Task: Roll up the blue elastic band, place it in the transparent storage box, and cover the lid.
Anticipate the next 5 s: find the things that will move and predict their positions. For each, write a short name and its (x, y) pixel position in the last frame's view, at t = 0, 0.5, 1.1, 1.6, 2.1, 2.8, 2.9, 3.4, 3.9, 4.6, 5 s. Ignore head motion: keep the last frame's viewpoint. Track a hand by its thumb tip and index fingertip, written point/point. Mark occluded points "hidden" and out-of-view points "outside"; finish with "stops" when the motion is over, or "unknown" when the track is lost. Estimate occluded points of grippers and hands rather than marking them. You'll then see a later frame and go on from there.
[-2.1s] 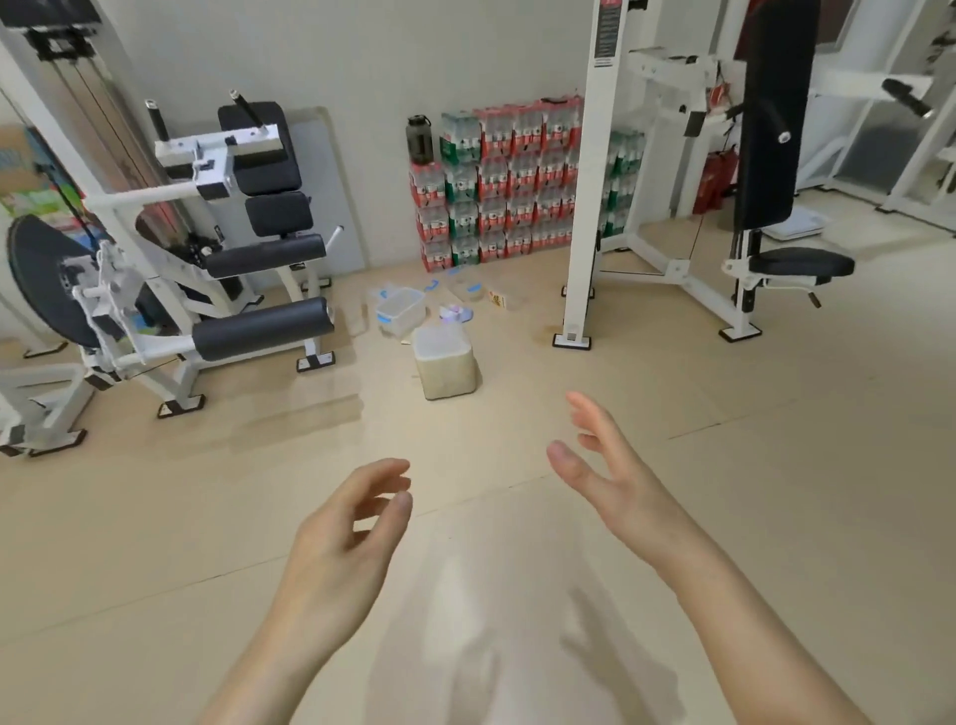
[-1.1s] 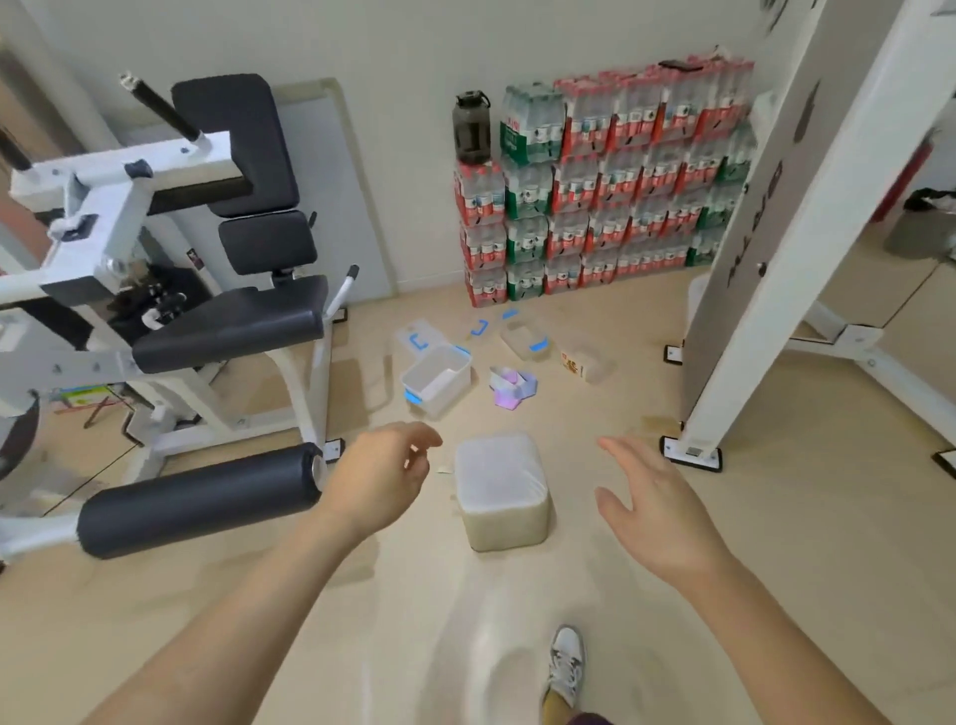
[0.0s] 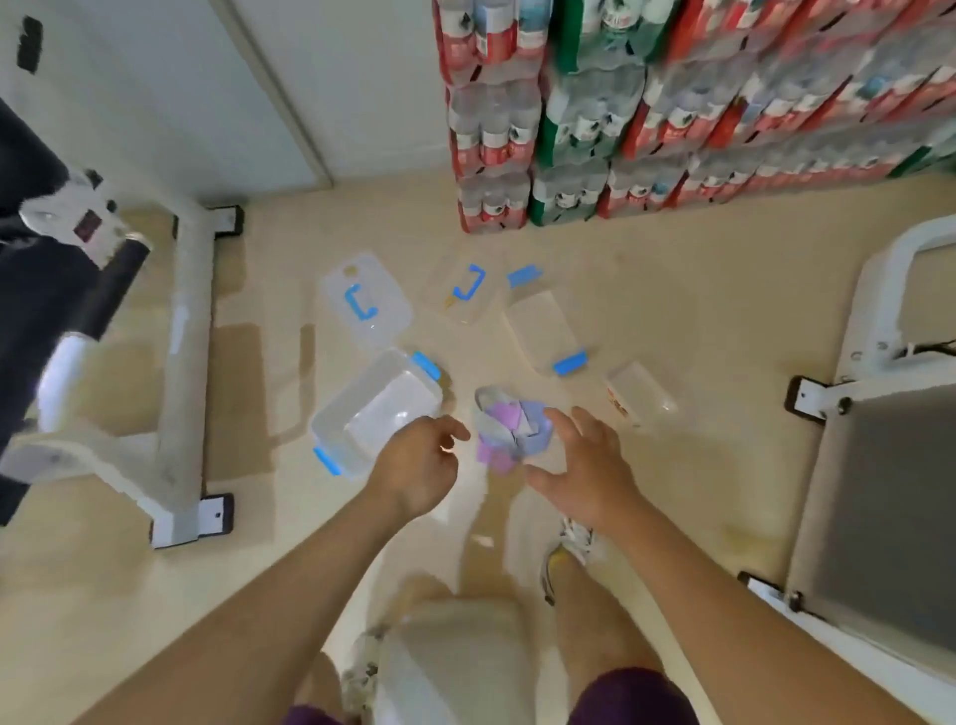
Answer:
blue elastic band: (533, 429) (533, 429) (498, 391) (526, 329) (560, 354) (602, 391) (563, 349) (578, 426) (576, 421) (585, 427) (585, 427)
pink-purple elastic band: (500, 438) (509, 431) (479, 387) (459, 346) (481, 346) (415, 359) (447, 391) (464, 417) (499, 398) (491, 411) (503, 406)
light gray elastic band: (499, 414) (500, 417) (518, 371) (481, 309) (502, 322) (373, 297) (426, 305) (462, 443) (473, 400) (470, 408) (494, 376)
left hand: (435, 454)/(469, 436) (512, 437)/(500, 399) (489, 384)/(497, 381) (442, 343)/(444, 313) (446, 326)/(457, 345) (401, 317)/(395, 331) (449, 344)/(440, 346) (480, 419)/(461, 417) (501, 395)/(492, 388) (489, 404)/(496, 384) (479, 374)/(475, 385)
right hand: (522, 468)/(547, 410) (544, 405)/(548, 413) (524, 384)/(517, 388) (583, 345)/(565, 329) (617, 354)/(593, 345) (560, 387)/(556, 371) (544, 390)/(533, 364) (565, 401)/(554, 391) (599, 452)/(597, 456) (473, 416)/(475, 366) (505, 388)/(500, 397)

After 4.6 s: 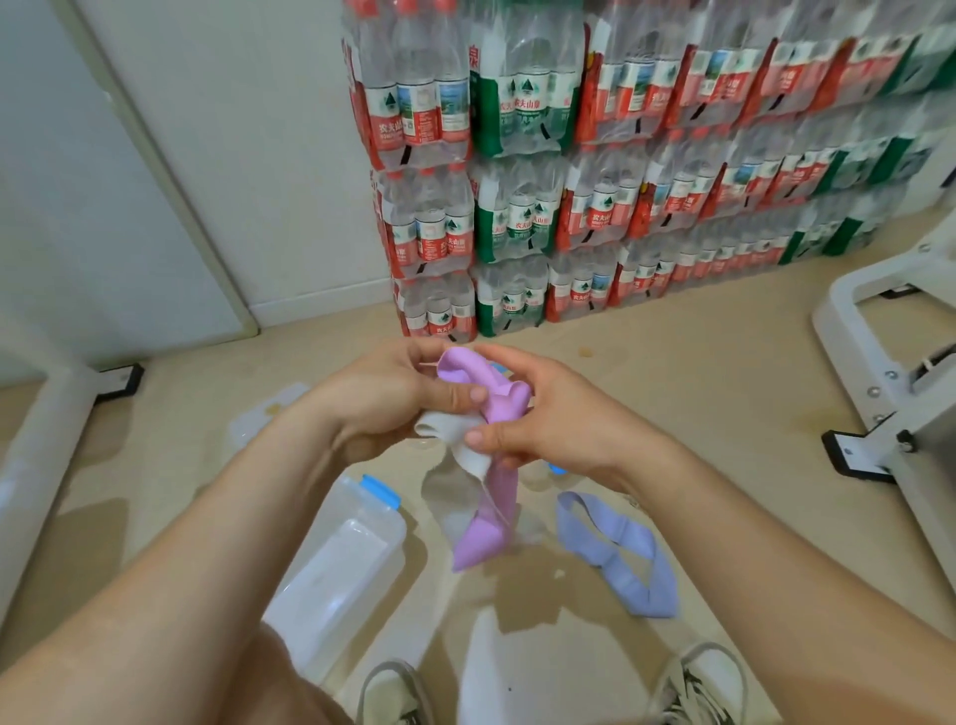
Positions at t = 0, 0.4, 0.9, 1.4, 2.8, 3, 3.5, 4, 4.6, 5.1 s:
blue elastic band: (615, 553) (615, 553) (615, 553) (615, 553) (615, 553) (595, 533) (601, 423) (521, 386) (618, 325) (566, 373)
pink-purple elastic band: (490, 456) (510, 432) (579, 455) (535, 489) (533, 575) stops
light gray elastic band: (453, 475) (484, 403) (407, 507) (390, 631) (413, 591) stops
left hand: (489, 405)/(493, 382) (464, 346)/(459, 362) (370, 415)/(388, 417) (356, 600)/(350, 593) (610, 594)/(624, 561) (620, 583)/(618, 552) (605, 359)/(625, 356) (532, 269)/(536, 210) (573, 441)/(555, 459) (542, 233)/(564, 236)
right hand: (465, 436)/(453, 354) (510, 372)/(506, 385) (637, 411)/(608, 410) (571, 455)/(559, 446) (634, 593)/(642, 542) (629, 567)/(621, 541) (651, 493)/(646, 502) (542, 289)/(529, 283) (770, 165)/(760, 167) (568, 247)/(538, 260)

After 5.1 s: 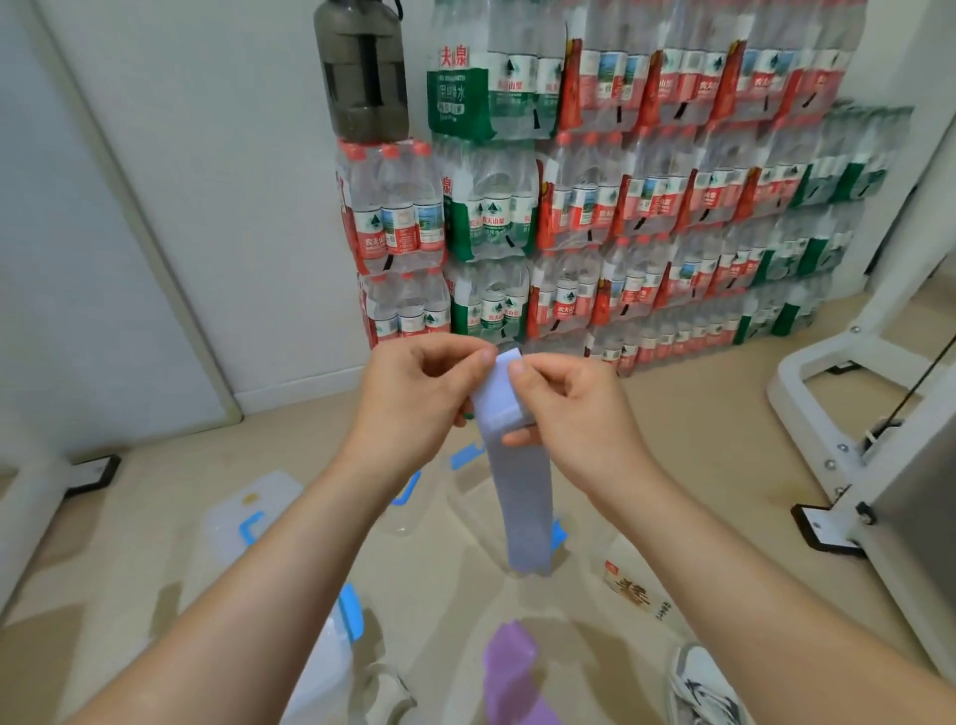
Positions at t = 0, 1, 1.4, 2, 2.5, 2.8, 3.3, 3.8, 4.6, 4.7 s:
blue elastic band: (520, 463) (500, 446) (505, 471) (515, 458) (507, 476) (486, 465) (495, 485) (507, 452) (516, 466) (513, 466)
left hand: (488, 352)/(504, 355) (485, 350)/(486, 346) (484, 368)/(490, 372) (486, 365)/(495, 371) (485, 388)/(497, 379) (480, 379)/(496, 371) stops
right hand: (511, 361)/(488, 370) (513, 361)/(494, 356) (513, 374)/(498, 367) (515, 373)/(503, 366) (510, 384)/(501, 377) (492, 393)/(502, 381) (495, 394)/(491, 383) (520, 368)/(514, 349) (523, 378)/(511, 366) (528, 385)/(513, 368)

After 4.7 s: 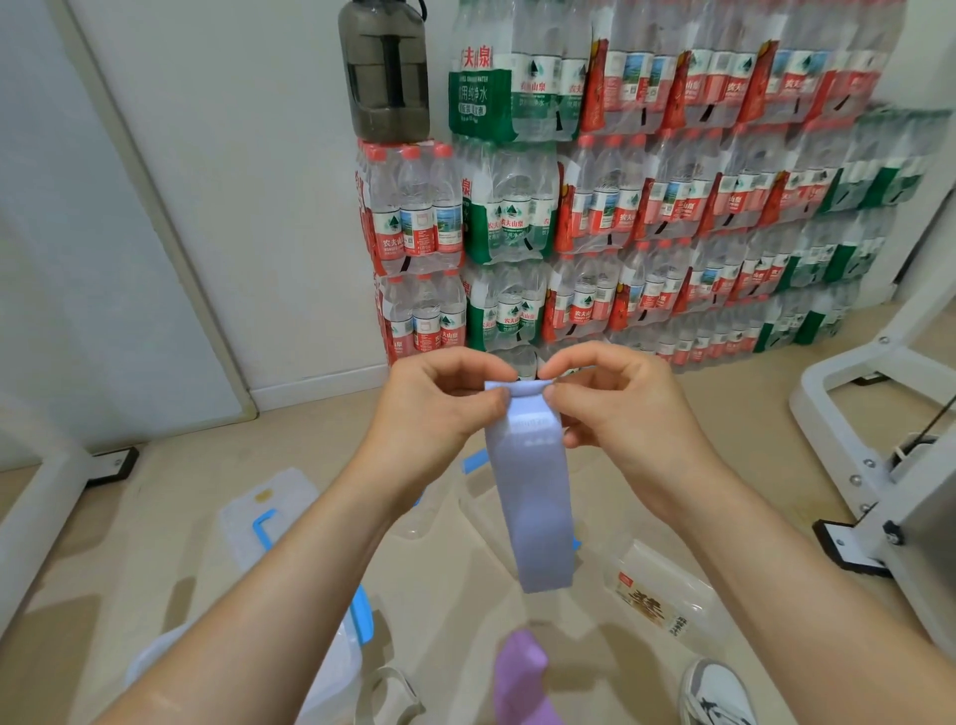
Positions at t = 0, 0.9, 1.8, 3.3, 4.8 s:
blue elastic band: (532, 478) (506, 482) (512, 491) (471, 505) (495, 490)
left hand: (500, 396)/(514, 382) (505, 401)/(510, 395) (519, 424)/(543, 394) (490, 388)/(481, 386) (499, 404)/(502, 398)
right hand: (550, 397)/(536, 380) (521, 404)/(517, 391) (515, 409)/(531, 376) (489, 427)/(476, 412) (513, 407)/(507, 394)

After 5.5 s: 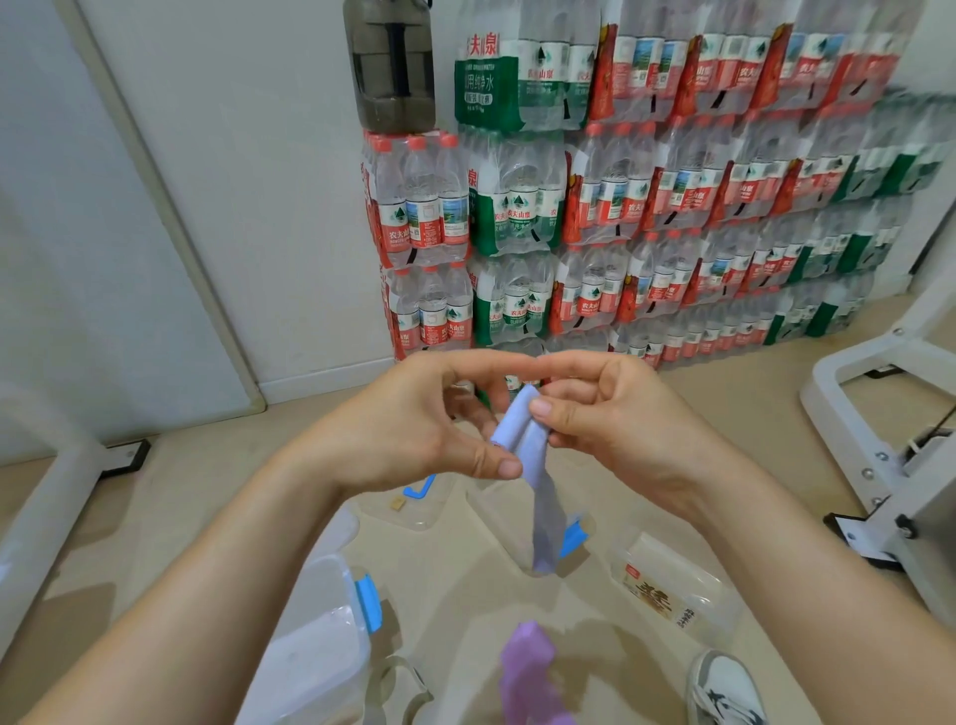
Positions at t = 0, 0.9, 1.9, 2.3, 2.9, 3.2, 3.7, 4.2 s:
blue elastic band: (533, 466) (544, 456) (513, 449) (525, 486) (528, 474) (499, 469) (512, 473) (518, 460)
left hand: (518, 474)/(556, 366) (527, 415)/(528, 338) (497, 387)/(499, 379) (497, 408)/(496, 389) (512, 394)/(512, 390) (502, 401)/(498, 379) (509, 393)/(517, 387) (512, 391)/(518, 385)
right hand: (525, 409)/(512, 377) (532, 398)/(523, 365) (531, 391)/(524, 361) (530, 397)/(520, 377) (535, 395)/(533, 380) (533, 392)/(524, 377) (532, 400)/(533, 380) (531, 405)/(536, 377)

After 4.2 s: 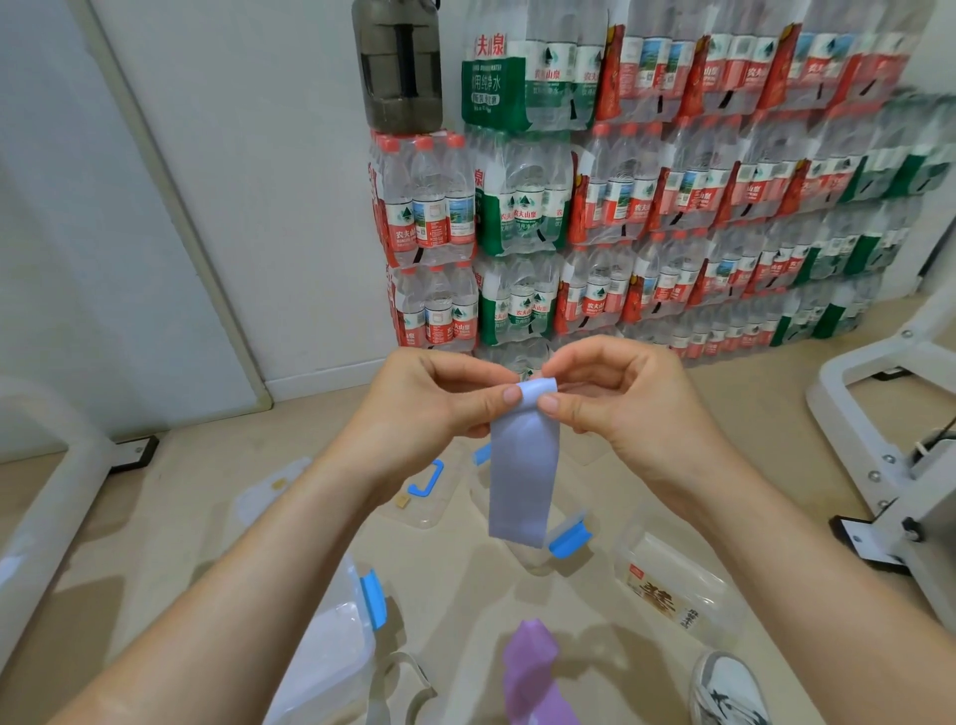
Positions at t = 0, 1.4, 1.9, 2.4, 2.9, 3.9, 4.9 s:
blue elastic band: (524, 456) (524, 449) (521, 441) (532, 439) (543, 482) (540, 470) (528, 436)
left hand: (519, 388)/(524, 383) (516, 396)/(515, 379) (516, 408)/(509, 382) (530, 414)/(539, 380) (545, 502)/(586, 409) (507, 498)/(555, 399) (511, 421)/(518, 395)
right hand: (537, 402)/(542, 374) (531, 397)/(526, 379) (530, 403)/(522, 377) (533, 394)/(529, 362) (546, 452)/(515, 381) (530, 461)/(506, 401) (533, 396)/(541, 381)

